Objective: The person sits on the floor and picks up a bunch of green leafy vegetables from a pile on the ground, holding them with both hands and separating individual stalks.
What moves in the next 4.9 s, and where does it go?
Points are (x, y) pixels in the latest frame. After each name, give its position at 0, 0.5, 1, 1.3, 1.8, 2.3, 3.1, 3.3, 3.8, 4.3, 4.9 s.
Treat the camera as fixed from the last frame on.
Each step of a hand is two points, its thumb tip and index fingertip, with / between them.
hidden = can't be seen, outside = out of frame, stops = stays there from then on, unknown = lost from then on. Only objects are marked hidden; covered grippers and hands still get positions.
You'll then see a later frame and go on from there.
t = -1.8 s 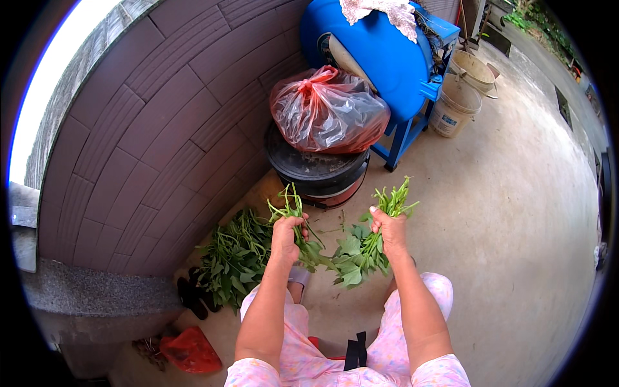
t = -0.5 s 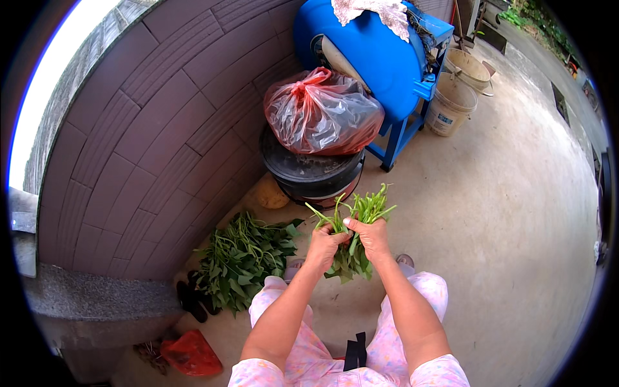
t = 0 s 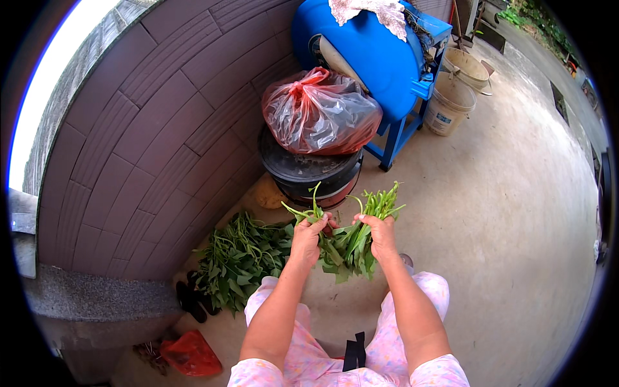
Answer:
small bunch of leafy green stalks: (318, 230) (290, 224) (293, 223) (300, 224) (331, 232) (325, 232) (329, 232) (330, 232) (323, 231) (335, 231) (322, 234)
left hand: (326, 216)/(330, 215) (290, 206)/(296, 204) (297, 212)/(299, 211) (307, 216)/(307, 215) (345, 230)/(343, 226) (338, 230)/(337, 232) (345, 225)/(342, 227) (344, 225)/(342, 228) (337, 217)/(335, 218) (350, 226)/(347, 224) (332, 223)/(329, 226)
right hand: (362, 217)/(362, 213) (368, 213)/(371, 207) (367, 211)/(368, 211) (366, 211)/(368, 210) (360, 210)/(362, 210) (359, 213)/(367, 209) (358, 212)/(364, 208) (358, 214)/(364, 209) (357, 211)/(362, 210) (352, 216)/(353, 213) (375, 212)/(376, 222)

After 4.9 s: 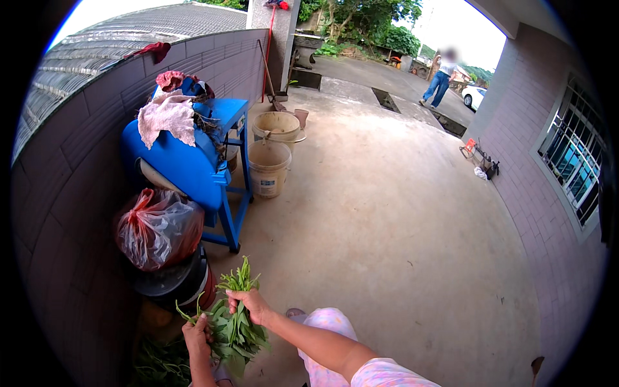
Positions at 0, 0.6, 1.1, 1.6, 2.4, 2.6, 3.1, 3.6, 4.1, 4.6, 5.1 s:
large bunch of leafy greens: (239, 314) (252, 310) (236, 312) (240, 312) (245, 317) (249, 314) (252, 315) (243, 319) (242, 319) (248, 315) (248, 309)
small bunch of leafy green stalks: (202, 327) (207, 327) (210, 325) (213, 325) (221, 325) (212, 331) (220, 327) (220, 322) (220, 322) (209, 318) (194, 322)
left hand: (203, 315)/(204, 319) (202, 317)/(204, 316) (209, 316)/(211, 316) (215, 315)/(217, 315) (224, 318)/(225, 318) (209, 317)/(211, 316) (221, 313)/(225, 311) (222, 310)/(222, 309) (223, 311)/(223, 309) (208, 310)/(211, 310) (186, 313)/(192, 316)
right hand: (227, 292)/(232, 299) (236, 290)/(237, 294) (222, 300)/(220, 295) (224, 295)/(227, 300) (228, 299)/(234, 304) (230, 295)/(235, 298) (236, 297)/(239, 297) (227, 308)/(229, 307) (228, 308)/(229, 306) (236, 299)/(236, 297) (242, 288)/(242, 287)

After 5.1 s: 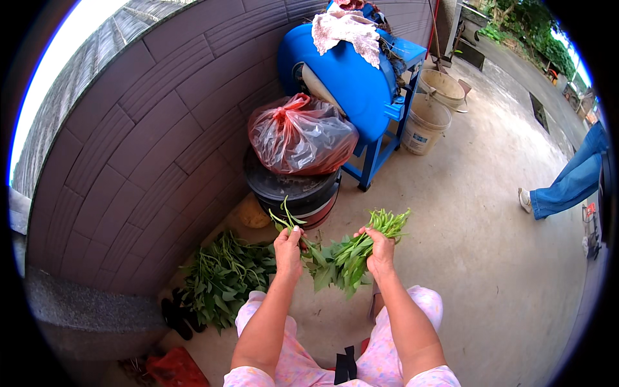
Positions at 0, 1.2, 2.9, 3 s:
small bunch of leafy green stalks: (300, 239) (333, 249) hidden hidden
left hand: (297, 227)/(302, 232) (339, 242)/(344, 248) (346, 251)/(342, 253) (347, 252)/(343, 254)
right hand: (368, 228)/(369, 226) (356, 233)/(358, 229) (368, 225)/(366, 227) (368, 226)/(366, 228)

